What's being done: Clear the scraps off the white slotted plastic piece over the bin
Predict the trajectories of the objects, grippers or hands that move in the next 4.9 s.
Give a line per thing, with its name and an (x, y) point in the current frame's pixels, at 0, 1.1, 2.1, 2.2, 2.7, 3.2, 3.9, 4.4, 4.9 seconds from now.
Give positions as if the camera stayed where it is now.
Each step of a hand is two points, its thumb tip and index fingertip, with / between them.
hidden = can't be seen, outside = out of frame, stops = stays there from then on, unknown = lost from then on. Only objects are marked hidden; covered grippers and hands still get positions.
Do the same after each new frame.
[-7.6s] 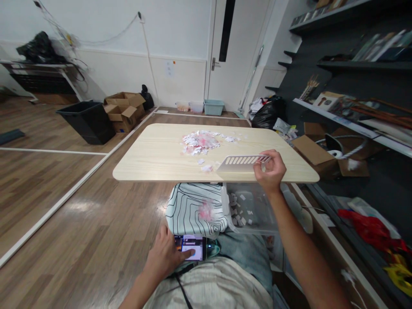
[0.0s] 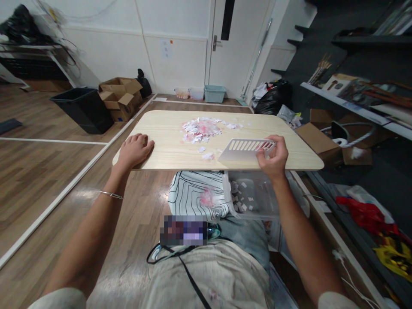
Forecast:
left hand: (151, 140)/(150, 141) (158, 142)/(151, 137) (156, 154)/(150, 149) (156, 154)/(150, 148) (158, 205)/(162, 198) (181, 227)/(177, 216) (192, 227)/(175, 205) (201, 230)/(177, 211) (167, 216)/(165, 219)

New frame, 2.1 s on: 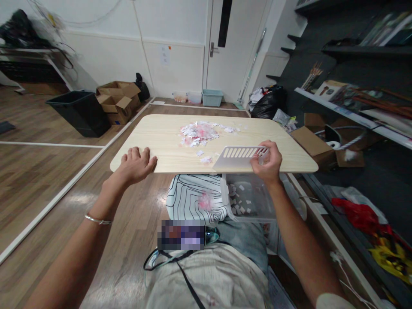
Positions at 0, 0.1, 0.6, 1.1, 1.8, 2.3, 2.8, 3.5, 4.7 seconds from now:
left hand: (154, 158)/(148, 153) (154, 158)/(147, 152) (156, 209)/(159, 203) (179, 232)/(175, 221) (190, 232)/(173, 210) (199, 235)/(175, 216) (164, 221)/(162, 224) (178, 226)/(178, 226) (199, 247)/(204, 232)

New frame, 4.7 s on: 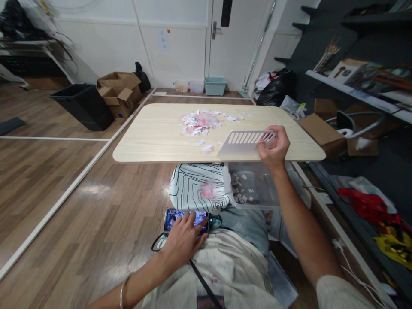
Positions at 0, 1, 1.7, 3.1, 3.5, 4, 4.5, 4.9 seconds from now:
left hand: (204, 232)/(208, 219) (205, 244)/(206, 228) (202, 239)/(203, 222) (191, 241)/(194, 224) (175, 221)/(170, 209) (172, 208)/(171, 219) (160, 210)/(164, 217) (174, 220)/(167, 213)

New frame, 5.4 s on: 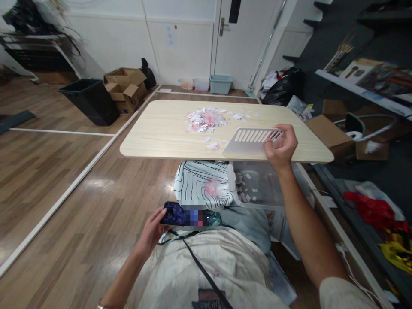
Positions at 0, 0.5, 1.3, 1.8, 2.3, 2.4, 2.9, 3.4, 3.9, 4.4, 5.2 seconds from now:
black smartphone: (183, 215) (181, 214) (156, 240) (169, 246) (148, 239) (137, 227) (155, 182) (166, 182) (169, 182) (172, 183) (169, 181)
left hand: (167, 210)/(168, 209) (156, 207)/(165, 211) (172, 187)/(174, 206) (163, 204)/(179, 214) (151, 258)/(153, 230) (146, 249)/(143, 218) (166, 208)/(156, 179) (172, 208)/(163, 177) (181, 205)/(168, 177) (173, 211)/(163, 172) (171, 200)/(165, 171)

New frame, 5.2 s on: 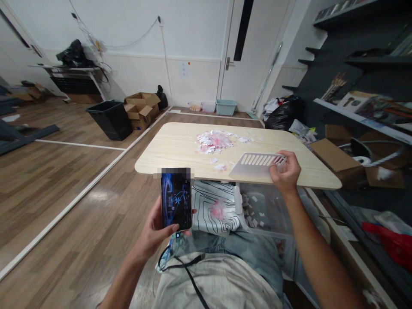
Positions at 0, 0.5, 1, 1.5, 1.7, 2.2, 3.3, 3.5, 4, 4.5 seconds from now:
black smartphone: (176, 200) (177, 205) (180, 206) (174, 255) (179, 270) (185, 266) (197, 250) (199, 247) (200, 243) (202, 242)
left hand: (178, 221)/(174, 189) (180, 229)/(176, 195) (181, 225)/(179, 197) (172, 253)/(173, 243) (181, 265)/(172, 266) (189, 274)/(182, 255) (172, 262)/(195, 233) (178, 259)/(201, 232) (182, 251)/(186, 231) (168, 221)/(157, 232)

